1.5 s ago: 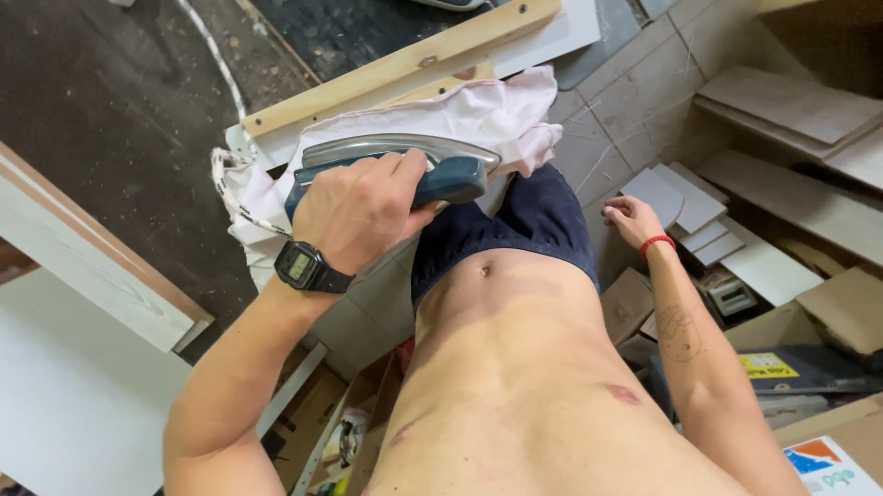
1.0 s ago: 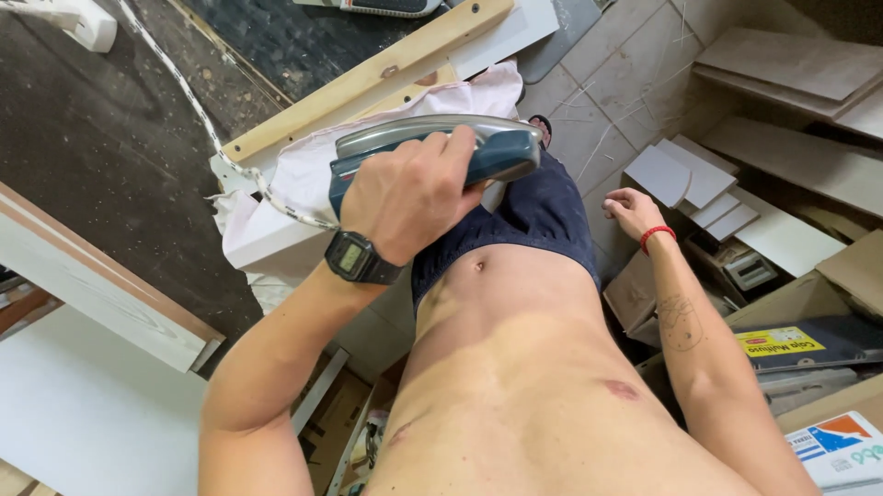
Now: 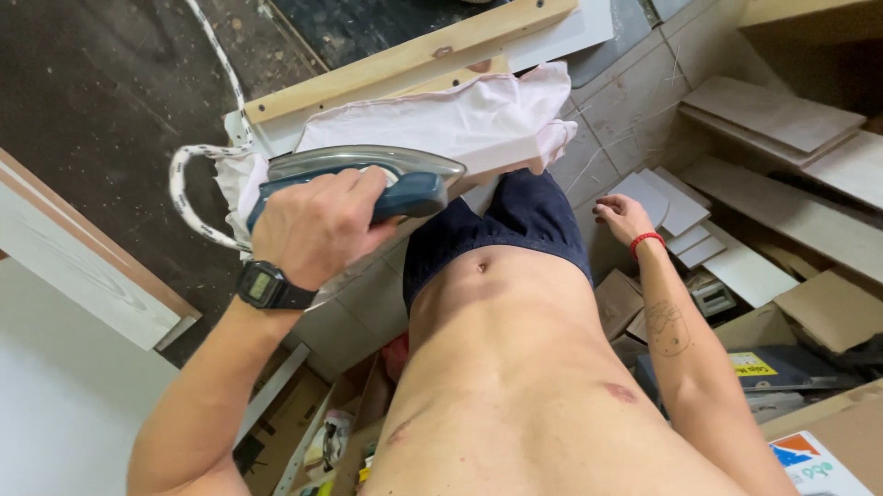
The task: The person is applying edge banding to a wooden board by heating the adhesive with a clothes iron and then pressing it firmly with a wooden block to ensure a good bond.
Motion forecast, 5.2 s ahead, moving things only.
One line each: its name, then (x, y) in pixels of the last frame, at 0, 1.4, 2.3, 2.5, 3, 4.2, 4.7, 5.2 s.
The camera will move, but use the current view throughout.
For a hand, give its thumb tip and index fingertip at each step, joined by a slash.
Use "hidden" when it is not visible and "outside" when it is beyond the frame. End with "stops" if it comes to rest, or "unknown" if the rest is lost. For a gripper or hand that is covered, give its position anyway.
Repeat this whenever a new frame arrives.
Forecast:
blue clothes iron: (356, 186) (295, 204) (470, 151) (502, 138) (528, 139) (502, 143) (440, 161) (377, 187)
left hand: (404, 221)/(369, 195) (348, 242)/(308, 216) (515, 193)/(489, 163) (549, 174)/(520, 146) (565, 179)/(554, 144) (545, 179)/(531, 146) (486, 188)/(460, 167) (424, 206)/(387, 192)
right hand: (592, 207)/(593, 201) (585, 201)/(586, 195) (582, 157)/(572, 154) (558, 130)/(541, 135) (560, 133)/(545, 134) (568, 128)/(558, 144) (566, 109)/(552, 124) (564, 100)/(559, 121)

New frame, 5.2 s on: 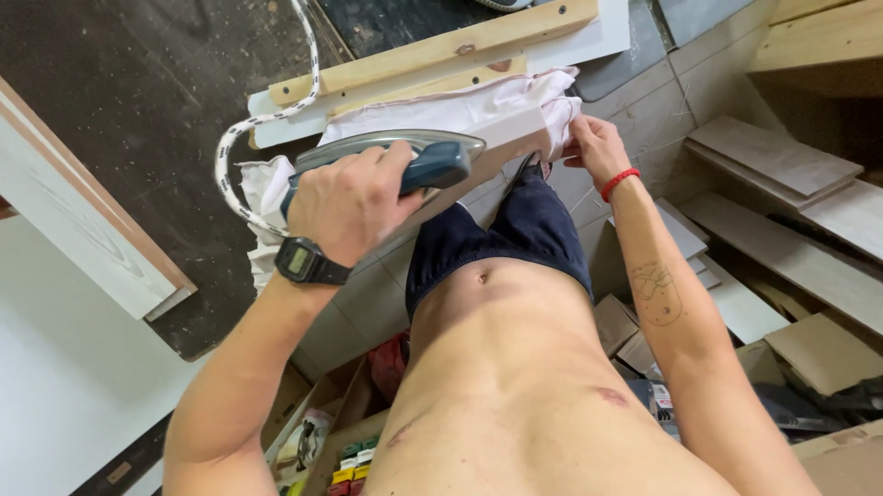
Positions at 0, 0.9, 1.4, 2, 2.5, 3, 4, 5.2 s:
blue clothes iron: (385, 165) (260, 225) (268, 216) (304, 193) (401, 161) (476, 130) (319, 176) (262, 201)
pale pink cloth: (411, 149) (411, 164) (405, 165) (394, 188) (388, 181) (384, 174) (393, 185) (391, 186)
left hand: (429, 190)/(394, 172) (282, 230)/(252, 223) (290, 222)/(260, 211) (344, 211)/(311, 197) (448, 193)/(416, 163) (523, 156)/(509, 115) (365, 208)/(329, 186) (297, 218)/(258, 206)
right hand: (573, 113)/(567, 133) (586, 105)/(570, 123) (574, 116)/(559, 133) (544, 138)/(533, 153) (534, 136)/(522, 150) (533, 154)/(517, 160) (541, 139)/(529, 155) (548, 137)/(535, 150)

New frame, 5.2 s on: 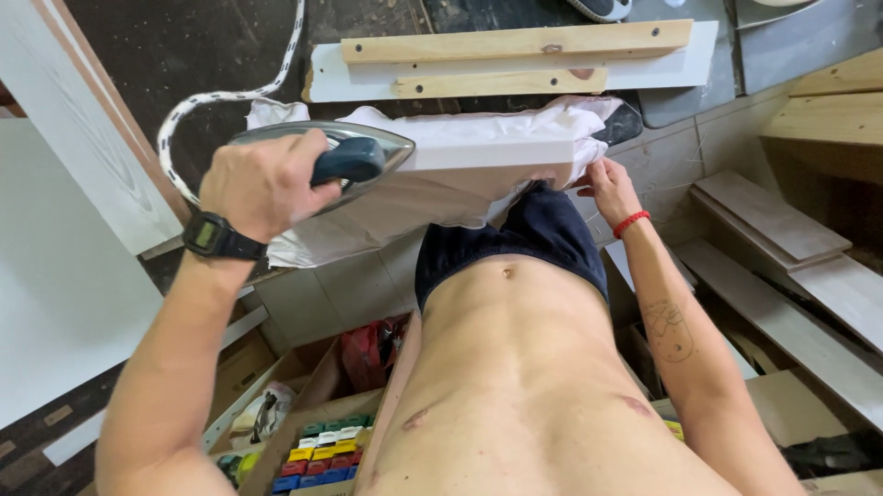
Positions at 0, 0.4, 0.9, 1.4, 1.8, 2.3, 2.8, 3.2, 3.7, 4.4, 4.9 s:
blue clothes iron: (317, 158) (420, 152) (542, 144) (557, 144) (428, 147) (305, 151) (281, 153) (358, 152) (502, 148) (560, 143) (381, 154)
left hand: (348, 184)/(313, 163) (461, 184)/(432, 158) (577, 187)/(576, 147) (592, 190)/(593, 153) (470, 192)/(449, 158) (336, 173)/(298, 157) (298, 165)/(263, 161) (396, 183)/(362, 164) (541, 195)/(530, 154) (602, 172)/(597, 154) (427, 198)/(408, 160)
right hand: (593, 156)/(575, 166) (587, 156)/(571, 166) (572, 165)/(567, 173) (583, 158)/(570, 168) (585, 156)/(576, 171) (597, 156)/(584, 170) (597, 161)/(579, 174) (592, 156)/(578, 170) (584, 158)/(574, 174) (584, 164)/(577, 176) (595, 155)/(583, 168)

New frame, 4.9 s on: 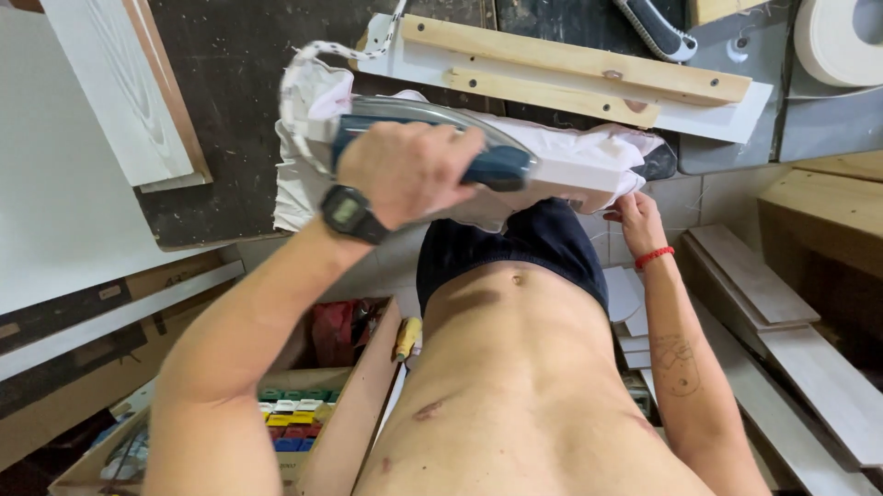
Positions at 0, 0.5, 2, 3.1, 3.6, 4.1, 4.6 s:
blue clothes iron: (433, 142) (321, 117) (606, 172) (337, 128) (304, 127) (410, 148) (566, 171)
pale pink cloth: (458, 165) (458, 164) (448, 162) (459, 157) (459, 156) (454, 161) (443, 155)
left hand: (466, 195)/(461, 154) (349, 124)/(318, 114) (634, 227)/(645, 195) (372, 136)/(347, 121) (316, 131)/(296, 116) (452, 200)/(428, 160) (601, 227)/(602, 191)

